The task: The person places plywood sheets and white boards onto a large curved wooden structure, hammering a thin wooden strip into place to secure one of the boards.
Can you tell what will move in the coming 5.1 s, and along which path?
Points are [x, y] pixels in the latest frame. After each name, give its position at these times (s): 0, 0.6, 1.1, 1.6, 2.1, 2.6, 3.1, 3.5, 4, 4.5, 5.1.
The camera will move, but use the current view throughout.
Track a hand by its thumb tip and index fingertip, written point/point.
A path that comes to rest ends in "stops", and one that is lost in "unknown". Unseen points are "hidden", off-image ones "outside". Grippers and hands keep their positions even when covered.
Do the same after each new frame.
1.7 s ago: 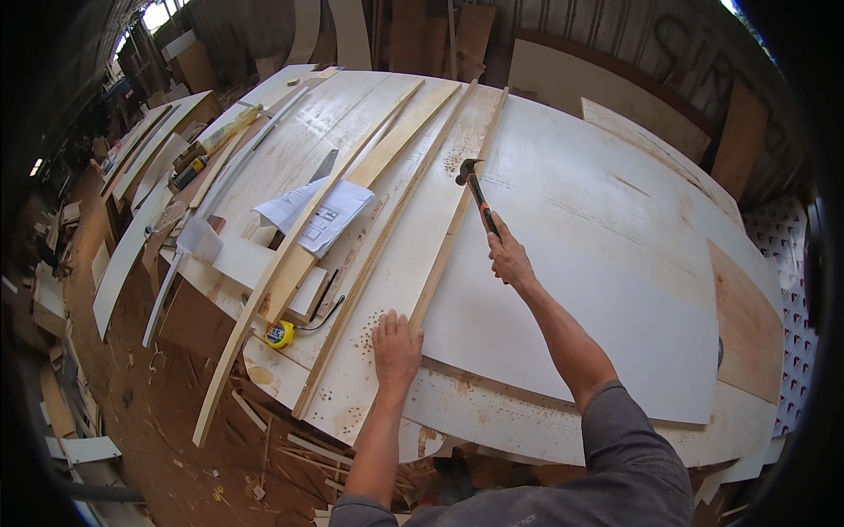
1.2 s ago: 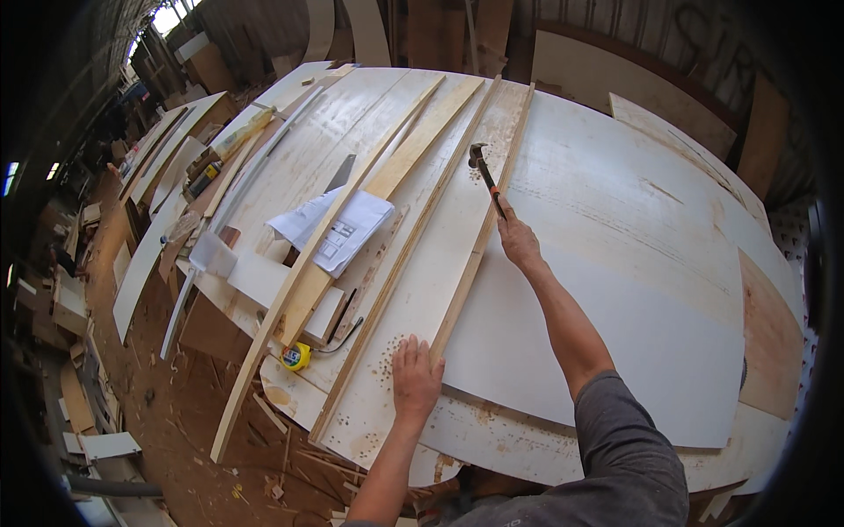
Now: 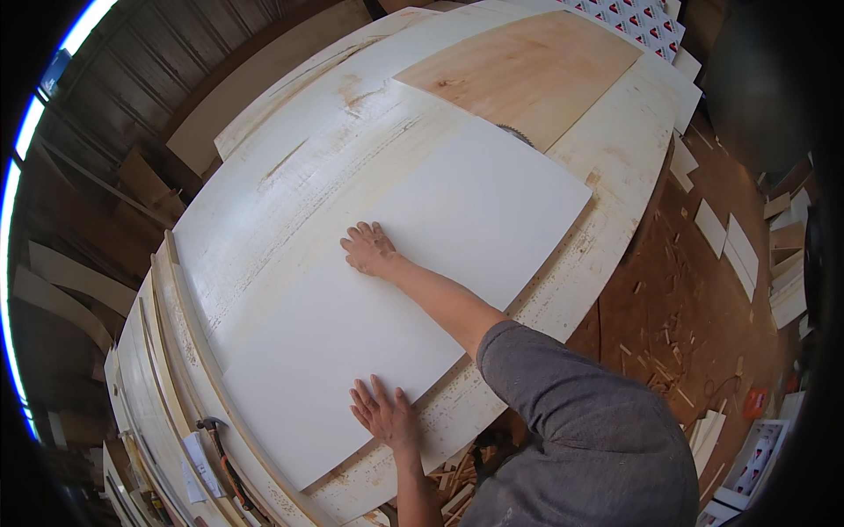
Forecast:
large white laminated board: [402, 296] [408, 288] [352, 318] [439, 377] [635, 327] [712, 307] [751, 255] [762, 239] [744, 230] [741, 233] [747, 239]
left hand: [397, 390]/[373, 377] [392, 393]/[369, 380] [404, 394]/[377, 383] [269, 506]/[256, 502] [360, 410]/[320, 403] [700, 179]/[673, 171] [767, 163]/[752, 164] [779, 157]/[768, 152] [774, 163]/[763, 162] [759, 169]/[753, 175] [757, 187]/[755, 193]
right hand: [351, 255]/[349, 243] [334, 241]/[337, 234] [311, 227]/[327, 203] [437, 437]/[478, 359] [754, 372]/[761, 329] [779, 321]/[776, 333] [785, 316]/[783, 326] [781, 323]/[782, 331] [754, 287]/[751, 293] [759, 280]/[755, 282] [767, 275]/[767, 278]

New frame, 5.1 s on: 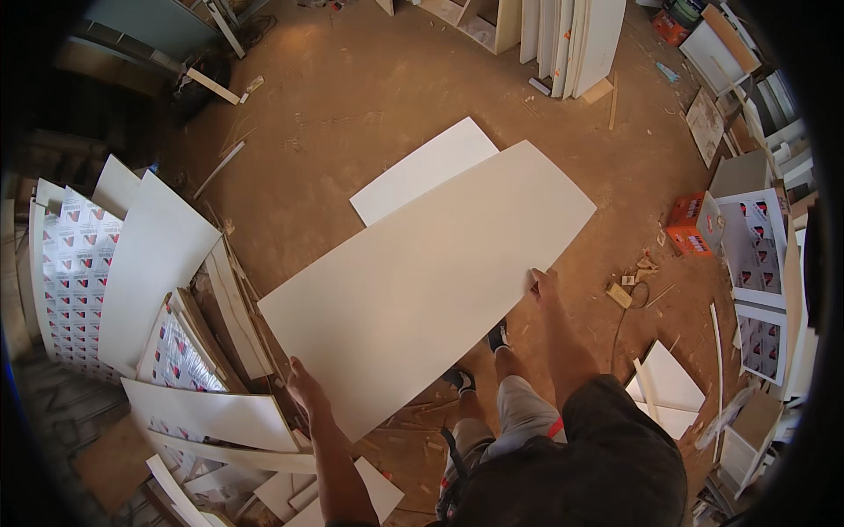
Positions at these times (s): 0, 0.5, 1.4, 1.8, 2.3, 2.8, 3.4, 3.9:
large white laminated board: [422, 283] [422, 267] [405, 292] stops
thin plywood sheet: [226, 521] [226, 521] [226, 521] [226, 521] [226, 521] [226, 521] outside outside
left hand: [292, 357]/[310, 363] [309, 317]/[321, 330] [446, 514]/[446, 508] outside outside outside outside outside
right hand: [535, 267]/[538, 270] [517, 253]/[522, 254] [475, 351]/[474, 347] [407, 508]/[403, 501] outside outside outside outside

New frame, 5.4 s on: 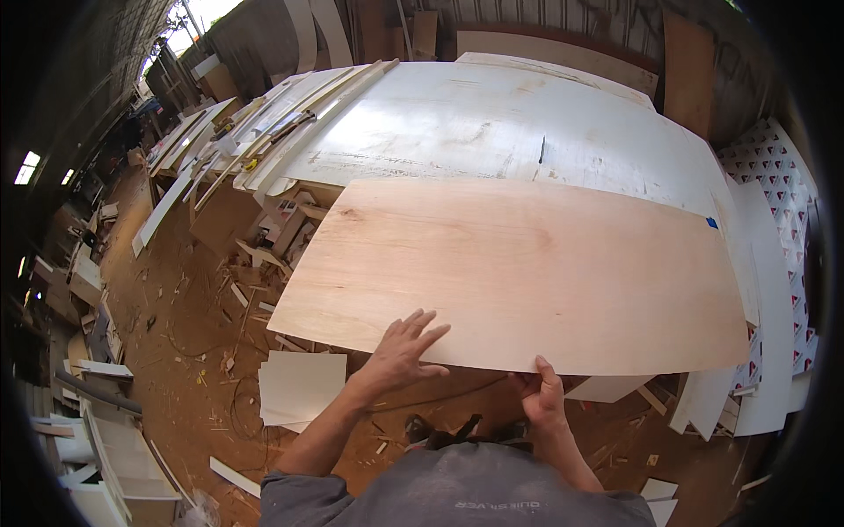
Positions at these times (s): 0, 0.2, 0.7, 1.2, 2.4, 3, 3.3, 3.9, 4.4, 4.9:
thin plywood sheet: [521, 277] [511, 243] [568, 217] [477, 298] [462, 262] [438, 241] [439, 239] [463, 251] [451, 233] [453, 222]
left hand: [438, 357]/[438, 314] [385, 285]/[388, 260] [357, 180]/[356, 165] [356, 233]/[360, 202] [328, 299]/[339, 278] [307, 282]/[317, 263] [312, 277]/[323, 260] [321, 269]/[333, 250] [330, 247]/[342, 231] [341, 239]/[350, 218]
right hand: [543, 356]/[535, 346] [440, 296]/[426, 288] [574, 288]/[573, 288] [600, 304]/[598, 305] [484, 366]/[483, 360] [448, 335]/[442, 334] [454, 327]/[448, 326] [452, 310]/[446, 309] [459, 287]/[453, 290] [467, 270]/[461, 272]

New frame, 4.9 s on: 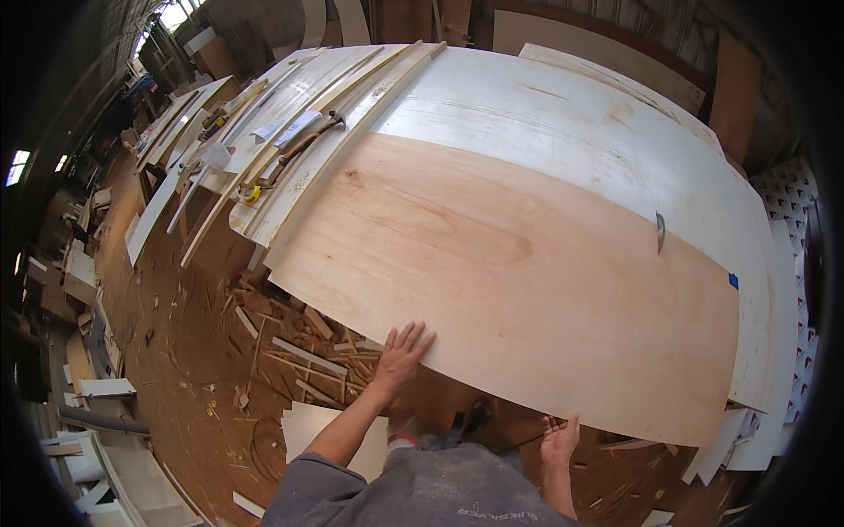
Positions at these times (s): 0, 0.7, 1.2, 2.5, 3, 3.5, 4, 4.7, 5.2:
thin plywood sheet: [521, 277] [484, 249] [464, 227] [498, 215] [487, 173] [513, 173] [539, 172] [542, 168] [533, 160]
left hand: [419, 360]/[433, 334] [366, 188]/[357, 171] [367, 179]/[360, 167] unknown
right hand: [579, 411]/[569, 408] [514, 402]/[503, 401] [498, 388]/[486, 389] [526, 319]/[511, 327] [533, 295]/[521, 304] [535, 265]/[523, 275] [541, 236]/[527, 247] [547, 217]/[535, 228] [549, 208]/[538, 219]

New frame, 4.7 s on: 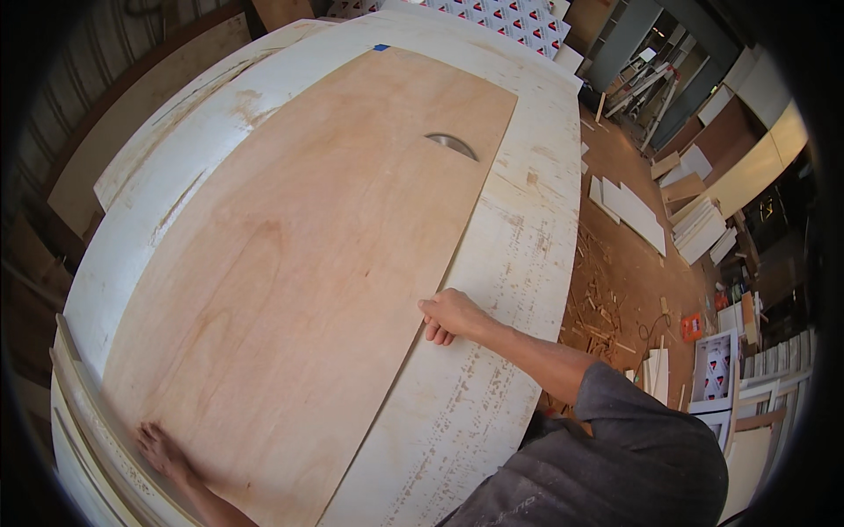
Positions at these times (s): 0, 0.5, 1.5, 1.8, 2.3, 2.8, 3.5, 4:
thin plywood sheet: [310, 277] [289, 285] [269, 138] outside [785, 212] [767, 263] [730, 363] [731, 354]
left hand: [152, 424]/[140, 426] [144, 417]/[134, 418] [448, 490]/[426, 487] [445, 479]/[425, 474] [441, 476]/[426, 471] [566, 366]/[557, 359] [632, 282]/[626, 285] [697, 271]/[689, 271]
right hand: [422, 302]/[430, 322] [405, 294]/[413, 314] [358, 441]/[297, 312] outside/[368, 406] [781, 271]/[763, 235] [764, 283]/[758, 272] [729, 369]/[726, 374] [736, 363]/[733, 370]

